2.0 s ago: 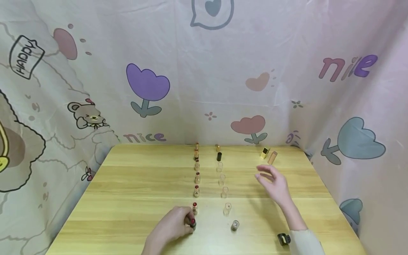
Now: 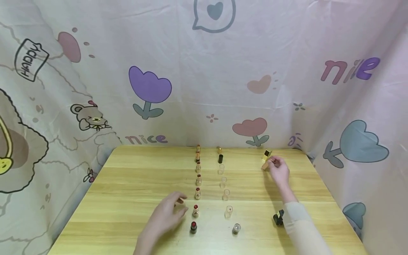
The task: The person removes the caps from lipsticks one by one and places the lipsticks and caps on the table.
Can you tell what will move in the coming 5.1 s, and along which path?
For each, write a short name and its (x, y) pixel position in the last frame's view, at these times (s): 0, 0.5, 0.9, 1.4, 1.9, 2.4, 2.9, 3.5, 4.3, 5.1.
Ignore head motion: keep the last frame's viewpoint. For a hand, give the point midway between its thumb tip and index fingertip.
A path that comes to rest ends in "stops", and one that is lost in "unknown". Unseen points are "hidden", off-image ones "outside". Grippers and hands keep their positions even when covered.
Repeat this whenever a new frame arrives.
pink lipstick tube: (265, 166) (254, 163) (246, 158) (239, 154) (232, 152) (230, 152) (227, 153) (226, 154) (205, 150) (182, 165)
pink lipstick cap: (269, 161) (260, 159) (252, 155) (246, 151) (240, 149) (237, 148) (235, 150) (234, 150) (234, 148) (200, 158)
left hand: (182, 205) (188, 176) (200, 156) (218, 146) (230, 148) (230, 152) (225, 155) (222, 156) (202, 155) (180, 169)
right hand: (269, 160) (261, 157) (253, 151) (248, 147) (241, 145) (236, 145) (234, 148) (232, 149) (232, 147) (195, 162)

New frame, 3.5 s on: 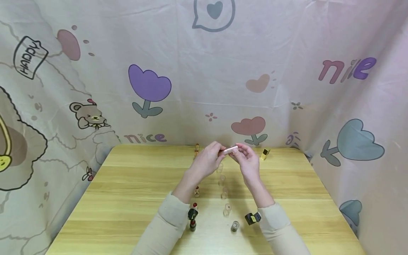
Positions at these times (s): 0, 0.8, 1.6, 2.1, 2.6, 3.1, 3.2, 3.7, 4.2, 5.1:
pink lipstick tube: (225, 152) (204, 148) (181, 164) (171, 169) (164, 174) (163, 179) stops
pink lipstick cap: (233, 149) (233, 146) (199, 156) (188, 172) (186, 176) (186, 178) (186, 178) (189, 181) stops
left hand: (221, 155) (201, 153) (179, 167) (168, 172) (161, 178) (160, 183) stops
right hand: (231, 148) (231, 146) (194, 161) (184, 173) (183, 180) (184, 182) (184, 182) (182, 173) (202, 154) (265, 144)

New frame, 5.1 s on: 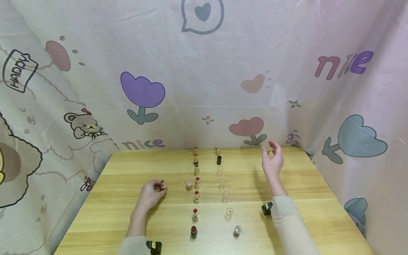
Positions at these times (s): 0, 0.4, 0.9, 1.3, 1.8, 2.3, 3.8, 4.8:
square gold lipstick tube: (262, 158) (262, 158) (263, 159) (262, 160) (261, 161) (259, 157) (226, 155) (207, 156)
black and gold square cap: (268, 152) (268, 152) (266, 153) (265, 154) (265, 153) (263, 151) (233, 149) (217, 151)
left hand: (159, 190) (159, 191) (159, 191) (159, 191) (158, 188) (154, 173) (196, 147) (207, 156)
right hand: (264, 145) (270, 150) (264, 155) (263, 156) (262, 156) (259, 153) (227, 151) (212, 151)

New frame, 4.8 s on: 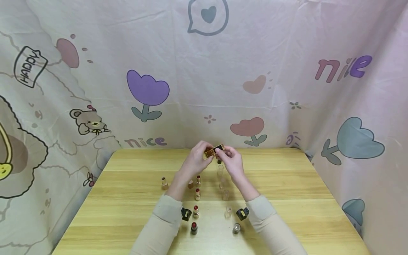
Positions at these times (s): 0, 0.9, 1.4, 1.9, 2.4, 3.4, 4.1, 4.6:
square gold lipstick tube: (209, 153) (208, 155) (208, 156) (206, 155) (194, 153) (174, 167) (166, 181) (166, 191)
black and gold square cap: (219, 149) (218, 152) (218, 153) (228, 151) (238, 149) (209, 155) (190, 170) (185, 185)
left hand: (209, 154) (208, 156) (207, 158) (201, 159) (191, 156) (169, 171) (161, 186) (160, 194)

